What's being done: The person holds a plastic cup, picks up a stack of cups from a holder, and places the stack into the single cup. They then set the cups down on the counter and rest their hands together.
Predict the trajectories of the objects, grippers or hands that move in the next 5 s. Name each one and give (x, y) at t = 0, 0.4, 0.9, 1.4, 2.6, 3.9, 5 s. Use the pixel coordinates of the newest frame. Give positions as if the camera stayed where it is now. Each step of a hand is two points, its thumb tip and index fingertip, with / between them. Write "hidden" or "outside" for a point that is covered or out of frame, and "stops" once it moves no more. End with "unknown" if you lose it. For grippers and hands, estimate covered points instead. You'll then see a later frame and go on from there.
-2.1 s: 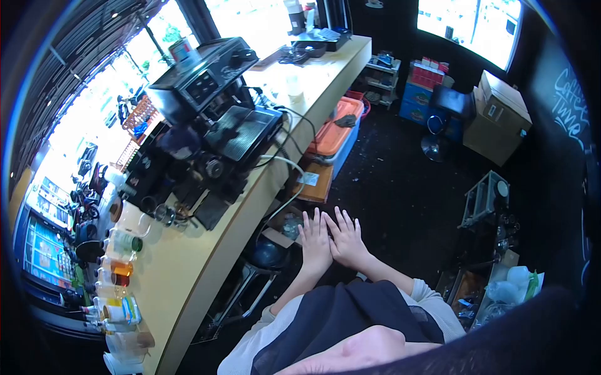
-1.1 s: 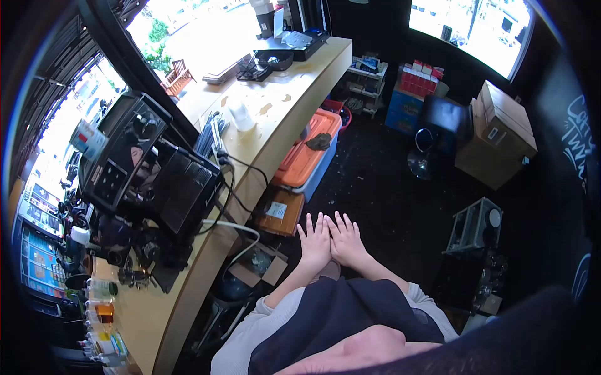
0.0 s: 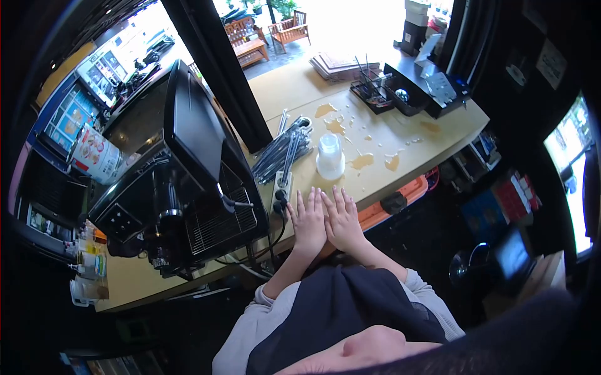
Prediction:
clear plastic cup: (330, 153) (330, 153) (330, 148) (331, 146) (343, 138) (294, 277) (233, 373)
left hand: (321, 213)/(317, 188) (332, 170)/(309, 145) (340, 157)/(324, 148) (342, 161)/(324, 150) (347, 168)/(322, 145) (302, 284)/(277, 280) outside
right hand: (326, 216)/(324, 191) (332, 158)/(335, 130) (327, 145)/(336, 125) (328, 142)/(336, 123) (338, 133)/(347, 106) (291, 304)/(280, 276) outside

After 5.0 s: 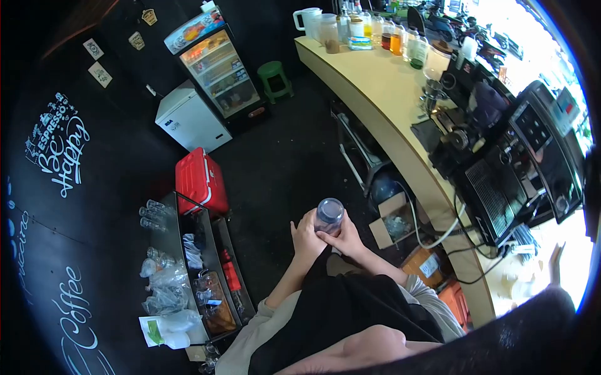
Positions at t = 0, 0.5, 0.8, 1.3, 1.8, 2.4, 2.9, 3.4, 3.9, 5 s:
clear plastic cup: (329, 215) (297, 147) (293, 136) (301, 94) (309, 84) (359, 68) (393, 64) (411, 65) (419, 48) (472, 44)
left hand: (332, 227)/(316, 208) (307, 159)/(290, 145) (302, 148)/(285, 137) (306, 105)/(295, 96) (312, 96)/(306, 85) (357, 79)/(355, 68) (389, 74)/(388, 66) (406, 74)/(408, 66) (412, 69)/(417, 60) (409, 78)/(414, 74)
right hand: (319, 233)/(332, 205) (292, 158)/(301, 136) (289, 145)/(298, 125) (292, 100)/(307, 88) (300, 89)/(315, 80) (349, 68)/(366, 65) (383, 63)/(400, 62) (401, 61)/(420, 64) (410, 50)/(429, 51) (464, 41)/(483, 47)

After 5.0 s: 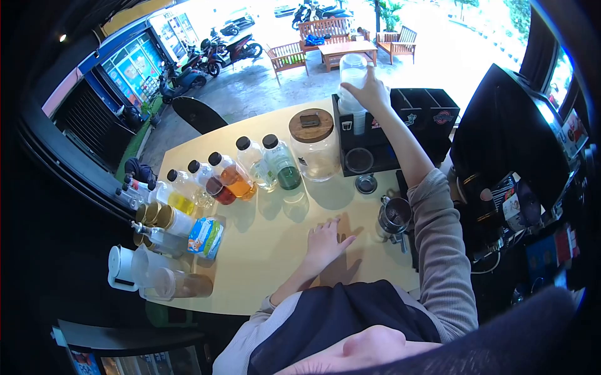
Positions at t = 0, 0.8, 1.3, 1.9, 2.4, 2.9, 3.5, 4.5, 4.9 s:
left hand: (353, 235)/(336, 215) (341, 243)/(322, 224) (335, 273)/(324, 248) (335, 317)/(333, 292) (353, 357)/(367, 339) (390, 369)/(408, 353) (471, 372)/(487, 358) (534, 305)/(542, 291) (535, 286)/(541, 271)
right hand: (341, 84)/(367, 65) (346, 114)/(373, 80) (314, 287)/(312, 261) (309, 331)/(322, 308) (333, 366)/(352, 348) outside/(401, 361) outside/(488, 363) unknown

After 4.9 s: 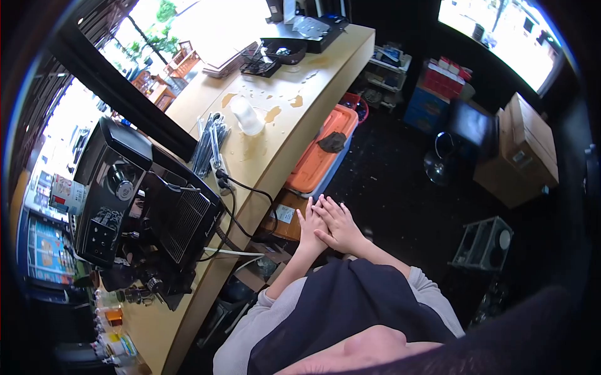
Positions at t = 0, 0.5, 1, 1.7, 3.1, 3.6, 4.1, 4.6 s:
left hand: (337, 225)/(330, 200) (331, 159)/(317, 140) (294, 138)/(276, 132) (263, 127)/(235, 126) (262, 125)/(235, 127) (263, 128)/(236, 129) stops

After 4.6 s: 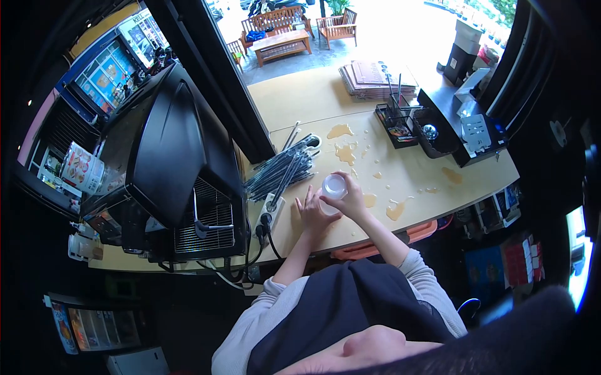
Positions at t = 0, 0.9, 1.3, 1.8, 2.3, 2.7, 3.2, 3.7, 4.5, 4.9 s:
clear plastic cup: (334, 188) (344, 166) (347, 203) (361, 253) (337, 292) (270, 321) (196, 355) (172, 341) (126, 282) (111, 255)
left hand: (343, 213)/(320, 188) (343, 212)/(319, 188) (349, 223)/(319, 194) (376, 263)/(359, 239) (352, 297)/(333, 284) (281, 325)/(260, 316) (202, 358)/(188, 353) (178, 345)/(165, 340) (128, 285)/(121, 280) (112, 260)/(108, 254)
right hand: (321, 195)/(334, 171) (329, 177)/(346, 144) (339, 215)/(353, 184) (362, 278)/(377, 249) (337, 321)/(347, 290) (265, 352)/(258, 325) (193, 373)/(177, 355) (167, 356)/(153, 337) (119, 292)/(115, 274) (103, 266)/(103, 248)

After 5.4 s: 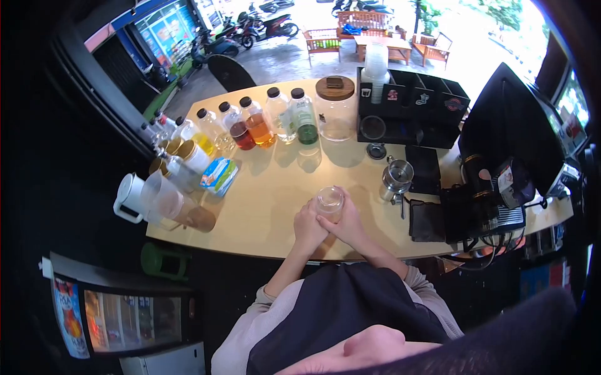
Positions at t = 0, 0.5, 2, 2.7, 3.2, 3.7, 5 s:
clear plastic cup: (330, 202) (348, 169) (375, 56) stops
left hand: (338, 214)/(319, 196) (350, 188)/(333, 165) (357, 181)/(347, 168) (357, 202)/(346, 177) (407, 240)/(410, 207) (470, 303)/(484, 276) (524, 296)/(539, 279)
right hand: (318, 216)/(337, 183) (336, 178)/(359, 154) (369, 62)/(383, 37) (352, 181)/(373, 141) (390, 240)/(413, 211) (464, 303)/(487, 283) unknown

